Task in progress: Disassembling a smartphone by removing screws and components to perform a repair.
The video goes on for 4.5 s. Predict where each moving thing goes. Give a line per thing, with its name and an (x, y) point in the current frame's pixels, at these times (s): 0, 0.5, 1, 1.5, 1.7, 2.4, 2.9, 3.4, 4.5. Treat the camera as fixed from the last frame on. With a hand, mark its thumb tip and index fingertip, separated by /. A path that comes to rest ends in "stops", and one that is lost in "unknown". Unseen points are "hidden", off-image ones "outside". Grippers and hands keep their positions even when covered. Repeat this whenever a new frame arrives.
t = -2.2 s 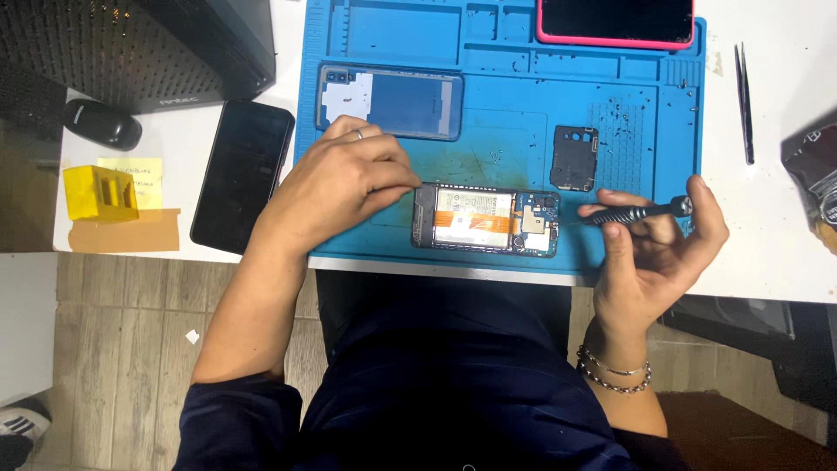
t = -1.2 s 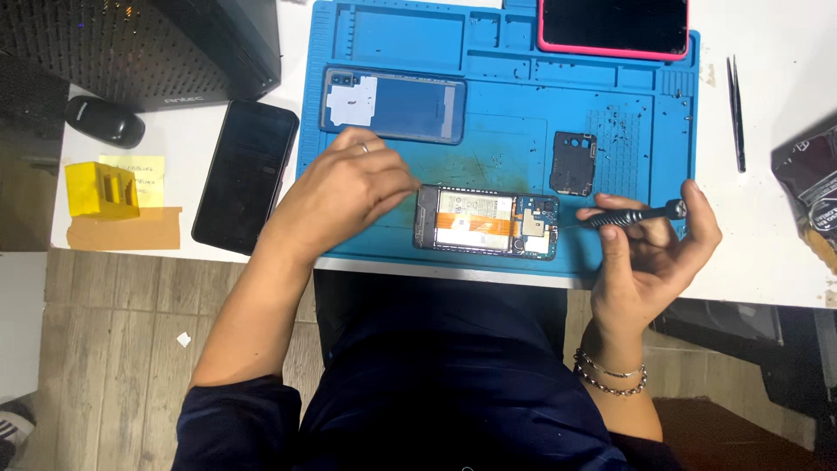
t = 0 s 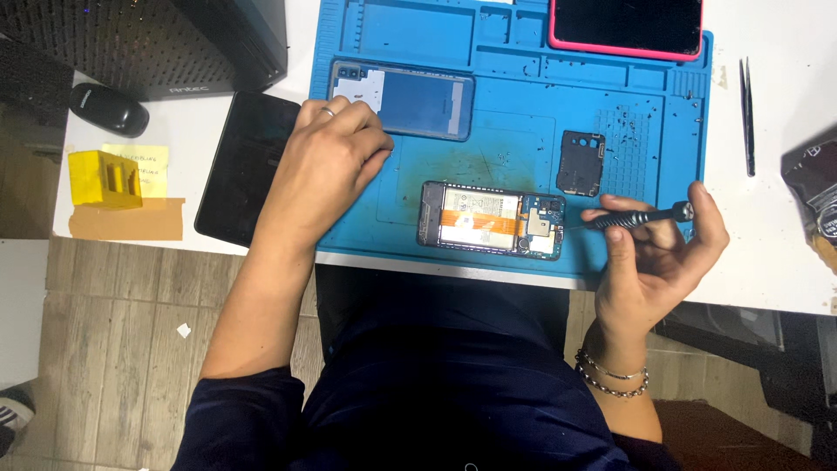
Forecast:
left hand: (390, 152)/(384, 150) (394, 162)/(395, 158) (438, 173)/(432, 179) (444, 173)/(436, 179) (445, 173)/(435, 179) (445, 173)/(437, 180) (444, 167)/(434, 182) (438, 174)/(436, 187) (442, 188)/(440, 185)

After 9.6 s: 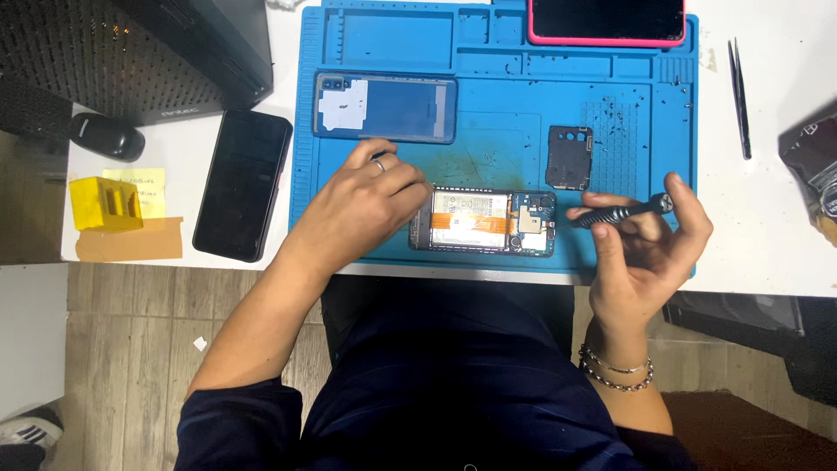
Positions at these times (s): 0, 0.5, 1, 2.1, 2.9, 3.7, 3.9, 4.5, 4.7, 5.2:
black precision screwdriver: (616, 213) (615, 214) (615, 213) (614, 214) (611, 211) (455, 126) (450, 128) (450, 130) (446, 134) (444, 140)
left hand: (417, 181)/(419, 194) (425, 196)/(426, 187) (425, 198)/(427, 191) (416, 191)/(424, 191) (416, 194)/(415, 178) (443, 248)/(430, 221) (446, 248)/(431, 221) (440, 245)/(432, 220) stops
right hand: (601, 219)/(666, 184) (601, 220)/(668, 185) (601, 219)/(667, 185) (600, 220)/(666, 183) (596, 218)/(665, 182) (444, 142)/(471, 77) (441, 143)/(465, 80) (437, 145)/(463, 80) (436, 148)/(458, 85) (432, 158)/(455, 97)

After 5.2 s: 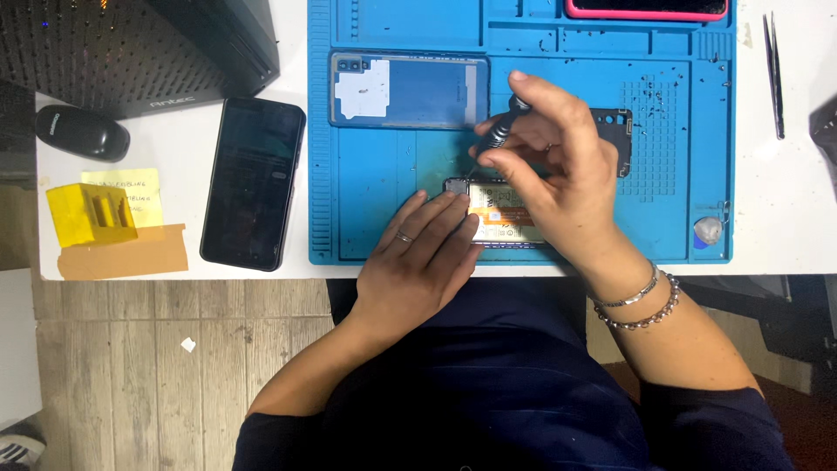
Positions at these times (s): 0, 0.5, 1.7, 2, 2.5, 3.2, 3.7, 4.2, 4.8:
black precision screwdriver: (498, 132) (505, 130) (508, 134) (509, 134) (511, 133) (494, 147) (490, 150) (489, 150) (495, 141)
right hand: (481, 152)/(516, 83) (491, 145)/(524, 86) (489, 149)/(523, 89) (492, 148)/(524, 90) (496, 146)/(528, 88) (484, 163)/(502, 105) (487, 163)/(491, 109) (485, 163)/(496, 113) (493, 156)/(493, 95)

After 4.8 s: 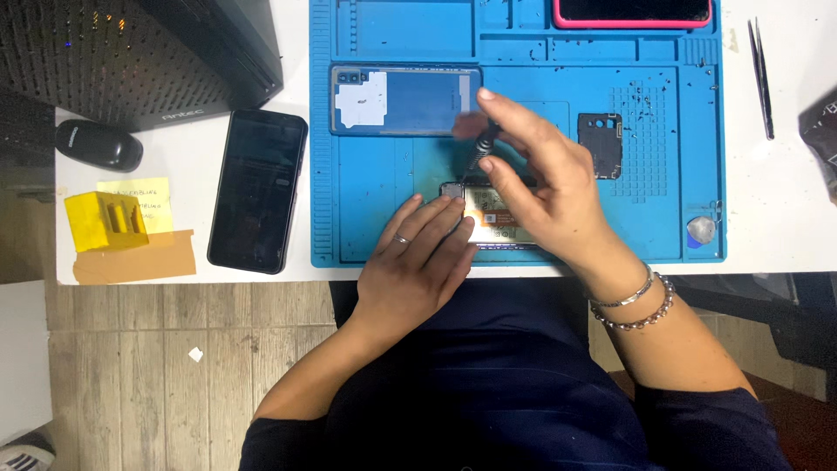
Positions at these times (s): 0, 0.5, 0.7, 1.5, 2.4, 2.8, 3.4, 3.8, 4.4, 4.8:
black precision screwdriver: (484, 144) (484, 147) (483, 147) (484, 150) (485, 153) (475, 152) (469, 151) (450, 172) (462, 153) (464, 150)
right hand: (484, 158)/(481, 101) (471, 163)/(486, 108) (483, 161)/(480, 105) (467, 166)/(487, 108) (469, 170)/(492, 107) (467, 165)/(487, 98) (471, 165)/(480, 107) (450, 183)/(430, 135) (449, 172)/(450, 108) (457, 170)/(454, 108)

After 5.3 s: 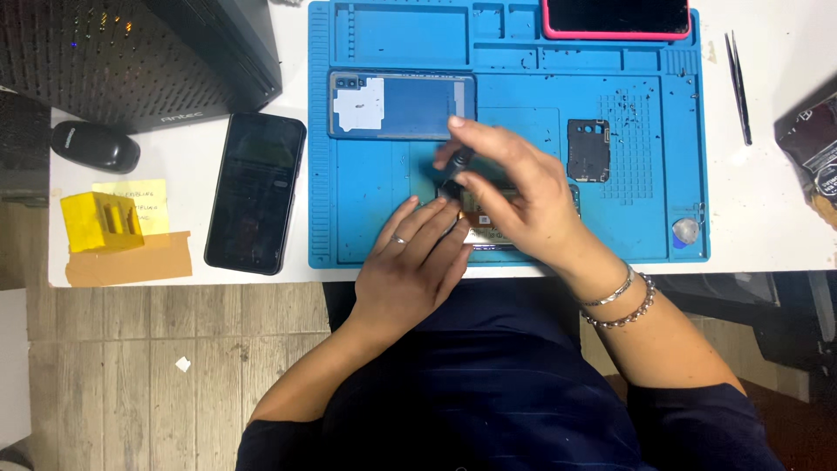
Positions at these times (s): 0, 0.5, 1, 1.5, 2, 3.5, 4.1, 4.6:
black precision screwdriver: (456, 162) (460, 154) (463, 154) (464, 153) (464, 155) (481, 151) (506, 143) (512, 150)
left hand: (470, 250)/(468, 224) (471, 251)/(468, 225) (469, 252)/(469, 223) (470, 251)/(468, 225) (471, 251)/(469, 224) (468, 246)/(465, 225) (409, 198)/(419, 185) (396, 167)/(402, 164)
right hand: (451, 176)/(444, 125) (451, 173)/(452, 112) (454, 170)/(457, 111) (453, 171)/(457, 109) (454, 173)/(462, 113) (481, 165)/(483, 103) (487, 159)/(521, 97) (488, 162)/(523, 103)

